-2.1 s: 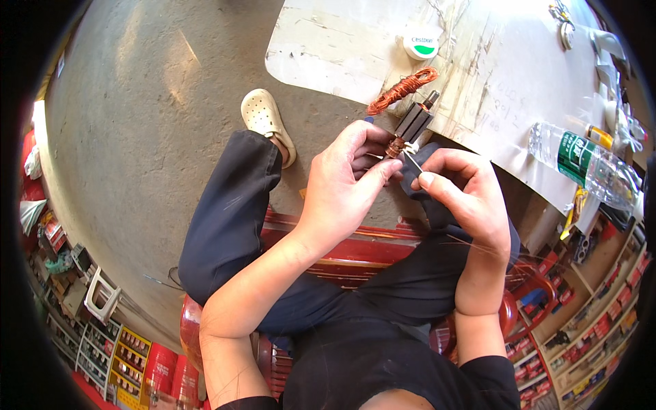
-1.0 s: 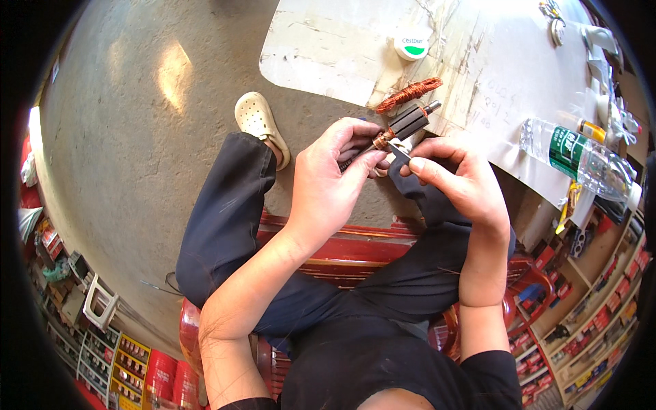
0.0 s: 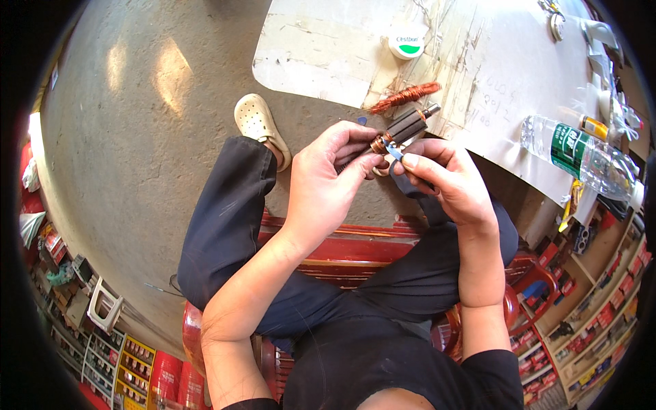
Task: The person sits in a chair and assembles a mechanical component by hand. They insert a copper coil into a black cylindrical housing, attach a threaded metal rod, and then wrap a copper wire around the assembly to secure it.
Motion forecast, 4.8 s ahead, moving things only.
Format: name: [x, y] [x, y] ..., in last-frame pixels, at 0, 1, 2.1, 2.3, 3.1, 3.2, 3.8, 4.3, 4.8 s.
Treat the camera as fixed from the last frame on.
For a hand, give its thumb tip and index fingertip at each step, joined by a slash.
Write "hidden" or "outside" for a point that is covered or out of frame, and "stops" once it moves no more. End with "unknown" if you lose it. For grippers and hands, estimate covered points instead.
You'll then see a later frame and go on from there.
right hand: [407, 161]/[398, 169] [407, 161]/[401, 177] [409, 157]/[401, 168] [408, 158]/[401, 170] [407, 158]/[399, 171] [407, 158]/[398, 170] [403, 157]/[394, 165] [400, 158]/[390, 162] [391, 161]/[401, 154]

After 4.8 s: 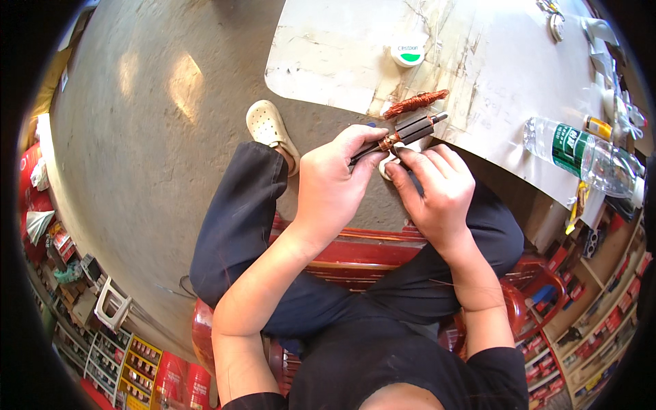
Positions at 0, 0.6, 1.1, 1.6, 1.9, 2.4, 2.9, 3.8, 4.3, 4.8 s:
black motor armature with threaded shaft: [409, 132] [411, 127] [410, 123] [410, 115] [413, 118] [411, 108] [406, 103] [412, 108] [428, 110] [422, 118]
bundle of copper wire: [415, 102] [418, 99] [417, 95] [412, 86] [415, 91] [409, 80] [405, 75] [407, 86] [419, 84] [402, 86]
thin dark metal blade: [400, 158] [401, 150] hidden hidden hidden hidden [446, 113] [439, 133] stops
left hand: [379, 153]/[381, 132] [378, 153]/[381, 134] [384, 150]/[387, 136] [388, 142]/[383, 126] [389, 143]/[384, 125] [389, 135]/[382, 124] [387, 128]/[398, 131] [388, 134]/[405, 120] [400, 143]/[403, 121] [404, 139]/[402, 129]
right hand: [397, 164]/[406, 158] [396, 153]/[403, 157] [397, 147]/[397, 149] [402, 144]/[407, 136] [404, 146]/[407, 139] [399, 139]/[401, 135] [442, 120]/[444, 115] [410, 141]/[415, 130] [415, 143]/[413, 137] [414, 147]/[417, 139]

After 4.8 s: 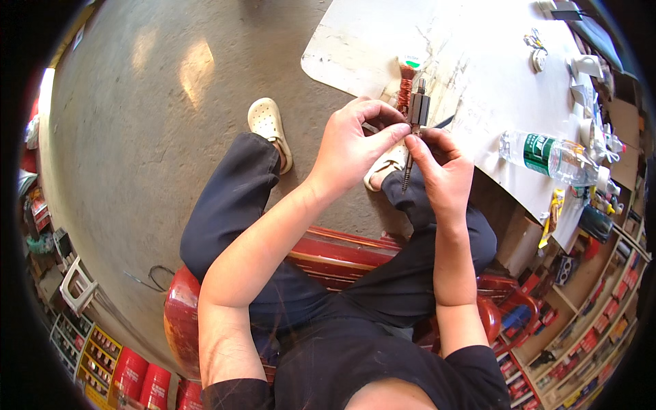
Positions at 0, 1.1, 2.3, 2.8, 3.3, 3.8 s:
black motor armature with threaded shaft: [418, 116] [449, 112] [452, 121] [465, 127] [461, 127] [458, 109]
bundle of copper wire: [406, 88] [406, 96] [398, 40] [414, 79] [435, 96] [404, 70]
left hand: [402, 129]/[401, 123] [388, 85]/[381, 80] [401, 46]/[404, 34] [448, 107]/[445, 87] [444, 106]/[453, 87] [430, 84]/[432, 69]
right hand: [409, 138]/[412, 134] [468, 132]/[439, 132] [463, 146]/[469, 130] [470, 150]/[484, 133] [466, 150]/[483, 135] [470, 135]/[482, 127]

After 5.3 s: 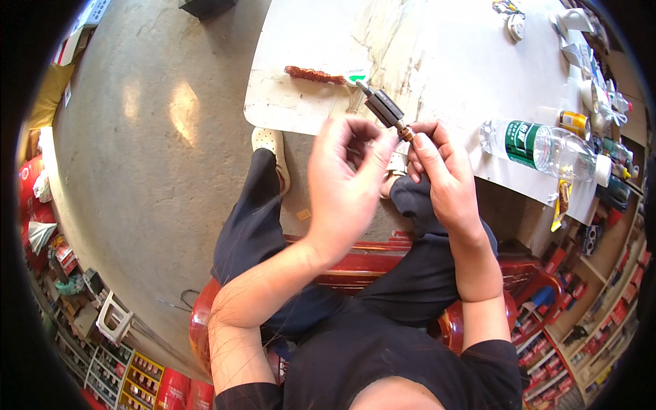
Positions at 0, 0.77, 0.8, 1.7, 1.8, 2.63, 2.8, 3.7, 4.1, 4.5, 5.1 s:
black motor armature with threaded shaft: [387, 112] [361, 108] [366, 110] [383, 125] [385, 127] [384, 127] [385, 127] [391, 131] [382, 124] [384, 121] [390, 126]
bundle of copper wire: [316, 75] [308, 63] [310, 64] [329, 71] [329, 71] [330, 71] [330, 71] [352, 77] stops
thin dark metal blade: hidden [396, 144] [395, 146] [416, 148] [415, 146] [411, 151] [412, 150] [413, 152] [395, 148] [395, 146] [395, 154]
left hand: [392, 142]/[377, 137] [374, 143]/[373, 129] [378, 147]/[374, 132] [380, 166]/[374, 143] [381, 167]/[375, 145] [380, 167]/[375, 143] [379, 167]/[375, 144] [380, 171]/[377, 149] [378, 158]/[377, 139] [382, 154]/[381, 135] [374, 157]/[378, 137]
right hand: [417, 137]/[405, 133] [405, 162]/[402, 137] [402, 164]/[398, 139] [437, 143]/[442, 133] [434, 144]/[439, 134] [427, 147]/[432, 138] [429, 146]/[434, 139] [433, 149]/[437, 142] [409, 157]/[407, 144] [404, 156]/[402, 145] [403, 158]/[396, 162]

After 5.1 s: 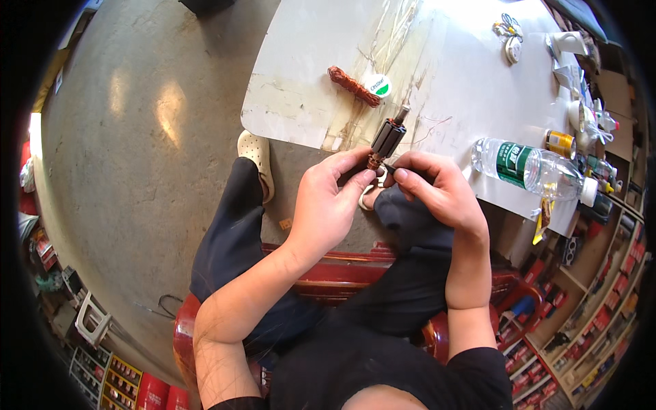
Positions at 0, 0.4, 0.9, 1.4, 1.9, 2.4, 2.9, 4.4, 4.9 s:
black motor armature with threaded shaft: [386, 141] [389, 148] [395, 149] [393, 142] [402, 151] [398, 150] [405, 150] [386, 120] [397, 125]
bundle of copper wire: [354, 86] [362, 91] [365, 91] [364, 89] [373, 99] stops
thin dark metal blade: [390, 169] [385, 169] [387, 170] [390, 170] [392, 171] [388, 168] [392, 165] [428, 130] [428, 130]
left hand: [369, 172]/[374, 152] [367, 175]/[371, 154] [369, 178]/[374, 158] [368, 174]/[368, 150] [374, 178]/[378, 156] [369, 176]/[374, 154] [374, 174]/[382, 152] [380, 152]/[380, 135] [386, 157]/[383, 139]
right hand: [398, 174]/[391, 178] [396, 175]/[382, 174] [394, 173]/[384, 171] [391, 172]/[385, 170] [400, 173]/[389, 187] [395, 173]/[385, 183] [401, 168]/[392, 184] [409, 139]/[410, 133] [395, 144]/[395, 136]

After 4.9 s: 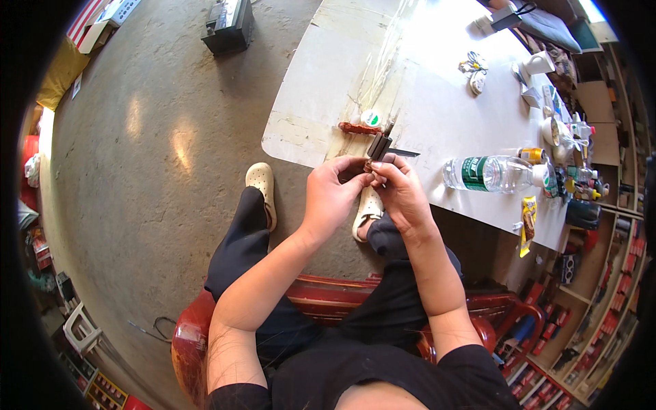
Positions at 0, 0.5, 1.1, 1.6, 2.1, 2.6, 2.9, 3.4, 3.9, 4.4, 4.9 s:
black motor armature with threaded shaft: [378, 151] [379, 151] [379, 148] [378, 157] [378, 153] [378, 156] [378, 154] [365, 158] [362, 158] [361, 160] [365, 156]
bundle of copper wire: [359, 129] [360, 128] [357, 130] [362, 135] [361, 134] [365, 135] [373, 137] [372, 141] [375, 142] [373, 143] [376, 155]
thin dark metal blade: [404, 153] [404, 153] [404, 153] [400, 152] [407, 154] [407, 153] [396, 149] [385, 151] [384, 152] [382, 152] hidden
left hand: [370, 176]/[368, 163] [373, 176]/[375, 166] [363, 170]/[367, 159] [357, 177]/[360, 164] [359, 173]/[368, 166] [359, 174]/[373, 172] [360, 173]/[373, 172] [356, 170]/[361, 168] stops
right hand: [377, 165]/[377, 160] [382, 166]/[384, 169] [384, 166]/[377, 164] [416, 144]/[410, 138] [422, 142]/[419, 138] [424, 145]/[415, 150] [400, 147]/[397, 141] [390, 157]/[390, 150] [390, 154]/[392, 147] [388, 155]/[389, 149] [391, 151]/[396, 147]

